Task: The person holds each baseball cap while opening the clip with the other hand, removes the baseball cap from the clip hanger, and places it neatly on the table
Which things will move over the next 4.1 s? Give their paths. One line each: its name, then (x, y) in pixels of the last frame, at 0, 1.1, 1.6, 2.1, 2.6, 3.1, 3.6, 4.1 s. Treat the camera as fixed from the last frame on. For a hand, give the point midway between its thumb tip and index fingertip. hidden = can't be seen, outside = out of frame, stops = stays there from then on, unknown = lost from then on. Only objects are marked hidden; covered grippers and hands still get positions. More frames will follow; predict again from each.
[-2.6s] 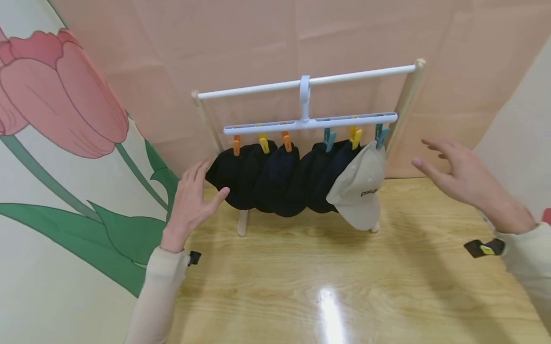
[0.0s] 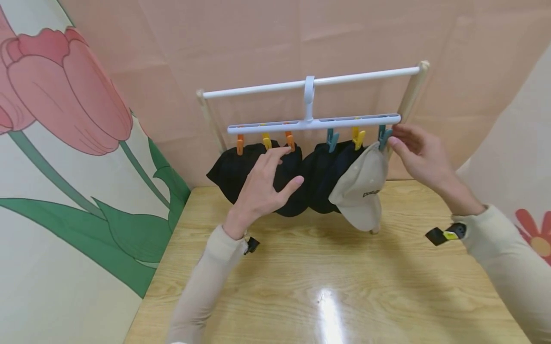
left hand: (307, 165) (349, 167) (355, 166) (369, 166) (373, 163) (377, 160) (382, 156) (385, 155)

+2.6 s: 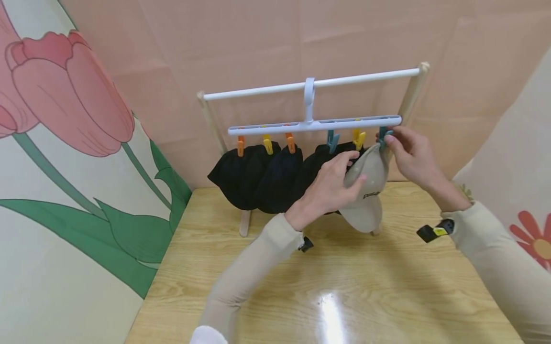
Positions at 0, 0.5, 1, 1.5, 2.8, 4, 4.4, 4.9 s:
beige baseball cap: (366, 189) (366, 190) (366, 191) (367, 191) (365, 192) (366, 193) (366, 196) (365, 203)
left hand: (374, 164) (378, 161) (382, 157) (385, 156) (385, 155) (385, 159) (386, 161) (386, 168)

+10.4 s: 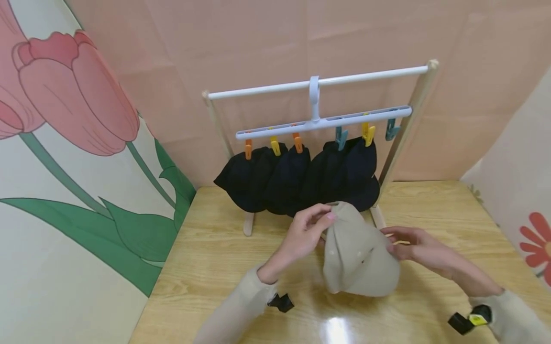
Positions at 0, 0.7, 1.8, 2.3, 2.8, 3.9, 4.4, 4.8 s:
beige baseball cap: (358, 251) (344, 250) (317, 251) (309, 253) (305, 254) (287, 257) (280, 259) (276, 258)
left hand: (346, 216) (324, 223) (290, 225) (283, 227) (281, 227) (263, 232) (255, 236) (251, 237)
right hand: (394, 240) (387, 235) (365, 235) (355, 237) (350, 238) (335, 243) (329, 243) (325, 243)

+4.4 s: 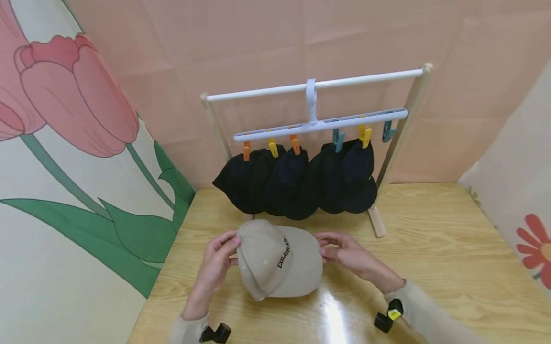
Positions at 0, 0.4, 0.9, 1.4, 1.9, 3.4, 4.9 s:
left hand: (252, 237) (249, 238) (248, 237) (249, 239) (248, 239) (243, 243) (248, 223)
right hand: (327, 244) (322, 244) (316, 247) (316, 248) (314, 251) (309, 256) (324, 239)

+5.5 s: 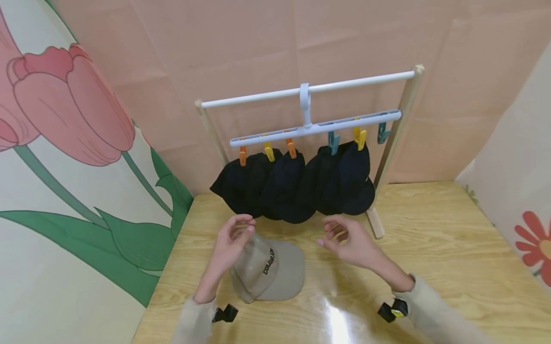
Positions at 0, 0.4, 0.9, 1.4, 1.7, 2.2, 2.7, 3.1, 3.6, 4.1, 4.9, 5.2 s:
left hand: (264, 224) (275, 219) (288, 212) (300, 207) (306, 203) (317, 198) (328, 191) (335, 185) (343, 178) (346, 173) (353, 163) (357, 160)
right hand: (330, 234) (336, 226) (345, 212) (353, 196) (361, 184) (373, 165) (376, 149) (374, 143) (373, 135) (370, 130) stops

